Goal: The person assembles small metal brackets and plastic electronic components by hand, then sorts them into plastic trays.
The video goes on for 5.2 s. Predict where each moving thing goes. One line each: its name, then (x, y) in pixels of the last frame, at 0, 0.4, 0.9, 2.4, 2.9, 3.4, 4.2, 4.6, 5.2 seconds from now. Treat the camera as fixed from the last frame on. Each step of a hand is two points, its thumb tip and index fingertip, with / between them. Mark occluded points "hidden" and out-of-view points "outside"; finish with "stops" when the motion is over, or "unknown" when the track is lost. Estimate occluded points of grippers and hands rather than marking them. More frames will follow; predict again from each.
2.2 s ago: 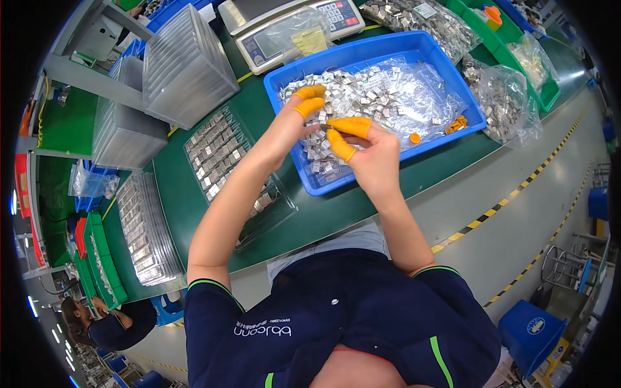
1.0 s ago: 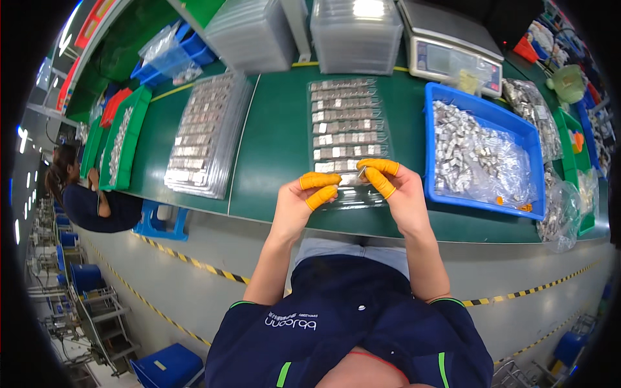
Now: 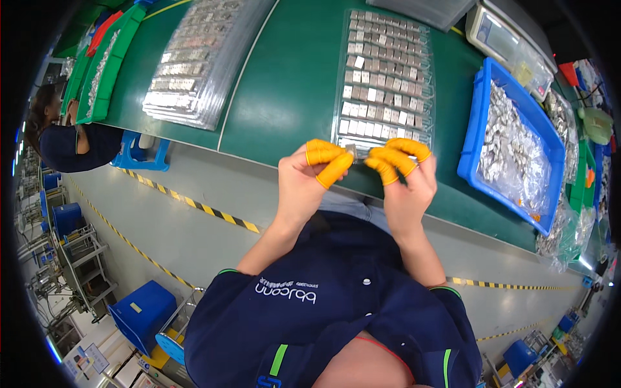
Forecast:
small wired metal component: hidden hidden (318, 149) (366, 155) (362, 147) stops
left hand: (345, 159)/(346, 151) (343, 166)/(345, 160) (303, 146)/(315, 135) (348, 174)/(349, 168) (329, 158)/(328, 145) (405, 168)/(415, 149) (500, 145)/(506, 141) (503, 150)/(504, 148) (526, 125)/(527, 122)
right hand: (377, 160)/(383, 150) (364, 169)/(371, 156) (370, 158)/(377, 151) (375, 174)/(380, 161) (376, 165)/(379, 152) (518, 193)/(524, 181) (507, 175)/(513, 170) (524, 193)/(526, 186) (537, 183)/(535, 175)

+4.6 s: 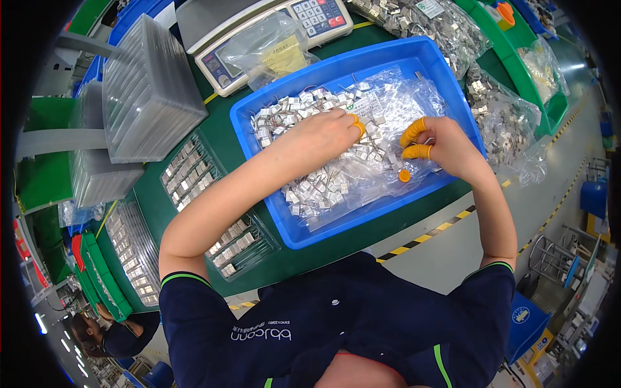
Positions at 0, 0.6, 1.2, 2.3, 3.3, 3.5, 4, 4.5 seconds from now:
handful of small metal components: hidden (328, 111) (356, 172) hidden (339, 236) (366, 233) (336, 220) (325, 202)
left hand: (344, 143)/(345, 138) (327, 107)/(334, 92) (361, 136)/(380, 151) (340, 177)/(331, 169) (347, 208)/(361, 227) (373, 202)/(398, 219) (345, 179)/(336, 211) (317, 175)/(343, 176)
right hand: (408, 155)/(407, 144) (413, 131)/(408, 121) (407, 121)/(399, 94) (478, 152)/(478, 141) (465, 164)/(458, 157) (460, 170)/(451, 157) (406, 157)/(404, 139) (392, 163)/(393, 145)

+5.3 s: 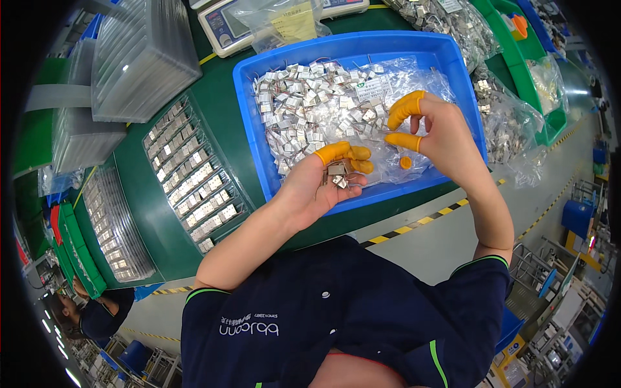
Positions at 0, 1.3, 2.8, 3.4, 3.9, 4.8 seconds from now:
handful of small metal components: (336, 175) (293, 154) (344, 188) (330, 199) (333, 189) (342, 188)
left hand: (337, 143)/(362, 152) (309, 125)/(312, 148) (344, 160)/(372, 164) (335, 161)/(362, 169) (322, 151)/(357, 161) (332, 147)/(367, 152)
right hand: (398, 138)/(398, 124) (379, 142)/(372, 121) (373, 179)/(366, 165) (354, 207)/(343, 188) (387, 163)/(384, 147) (372, 180)/(361, 158)

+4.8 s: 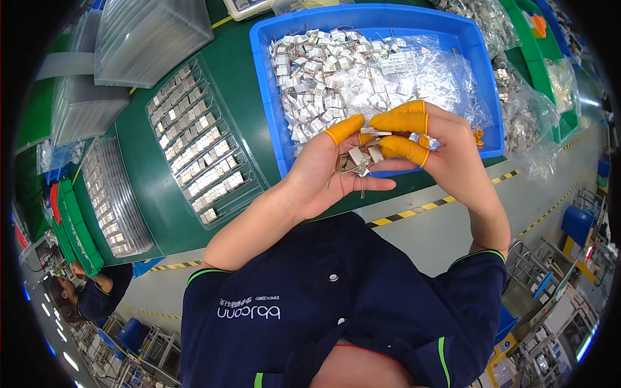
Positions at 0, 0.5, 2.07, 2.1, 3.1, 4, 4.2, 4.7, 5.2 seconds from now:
clear plastic bag with label: (417, 78) (417, 78) (411, 72) (412, 70) (427, 101) (416, 80) stops
handful of small metal components: (361, 157) (337, 155) (334, 141) (334, 142) hidden (403, 93) (415, 121) (416, 99) (394, 96)
left hand: (354, 113)/(388, 123) (343, 119)/(356, 135) (347, 108)/(345, 127) (344, 108)/(342, 127) (425, 88)/(414, 77) (427, 66)/(429, 92) (440, 90)/(447, 115) (447, 89)/(436, 102) (425, 75)/(412, 93)
right hand: (394, 150)/(385, 125) (477, 114)/(476, 98) (415, 108)/(413, 86) (427, 97)/(425, 76) (465, 69)/(456, 43) (462, 105)/(463, 87) (455, 111)/(460, 93) (458, 118)/(451, 104) (482, 114)/(480, 101)

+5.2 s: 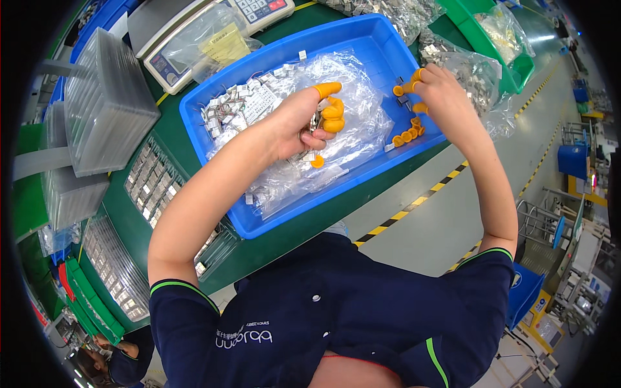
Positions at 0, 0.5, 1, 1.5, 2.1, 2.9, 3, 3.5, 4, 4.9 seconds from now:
handful of small metal components: (316, 120) (307, 134) (307, 131) (321, 136) (318, 148) (271, 150) (247, 165) (173, 259) (191, 273) hidden
left hand: (342, 87)/(330, 111) (331, 103)/(318, 125) (323, 103)/(328, 126) (328, 108)/(350, 120) (316, 98)/(343, 134) (282, 115)/(291, 135) (254, 124)/(260, 148) (154, 223)/(164, 245) (173, 251)/(181, 261) (174, 216)/(188, 218)
right hand: (418, 100)/(411, 88) (411, 100)/(410, 100) (403, 97)/(397, 84) (353, 111)/(337, 85) (336, 132)/(333, 109) (412, 74)/(408, 67) (405, 77)/(399, 72) (402, 74)/(395, 67) (193, 166)/(187, 162) (268, 188)/(251, 184)

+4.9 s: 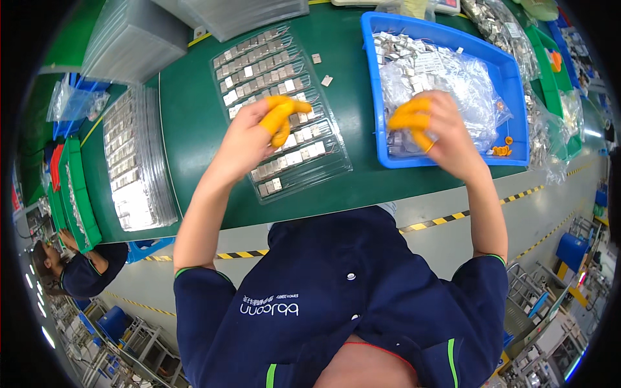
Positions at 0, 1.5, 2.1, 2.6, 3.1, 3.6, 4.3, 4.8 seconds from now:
clear plastic bag with label: (439, 89) (487, 88) (496, 98) (487, 97) (497, 68) (508, 33) hidden outside
handful of small metal components: hidden hidden hidden (261, 172) (248, 181) (239, 183) (228, 187) hidden
left hand: (291, 107)/(299, 120) (290, 86)/(286, 84) (255, 141)/(266, 149) (253, 144)/(276, 151) (239, 156)/(261, 160) (228, 159)/(252, 162) (217, 166)/(238, 168) (239, 137)/(245, 166)
right hand: (409, 131)/(402, 119) (445, 98)/(445, 86) (352, 79)/(347, 68) (516, 104)/(532, 101) (538, 102)/(543, 96) (558, 71)/(572, 67) unknown

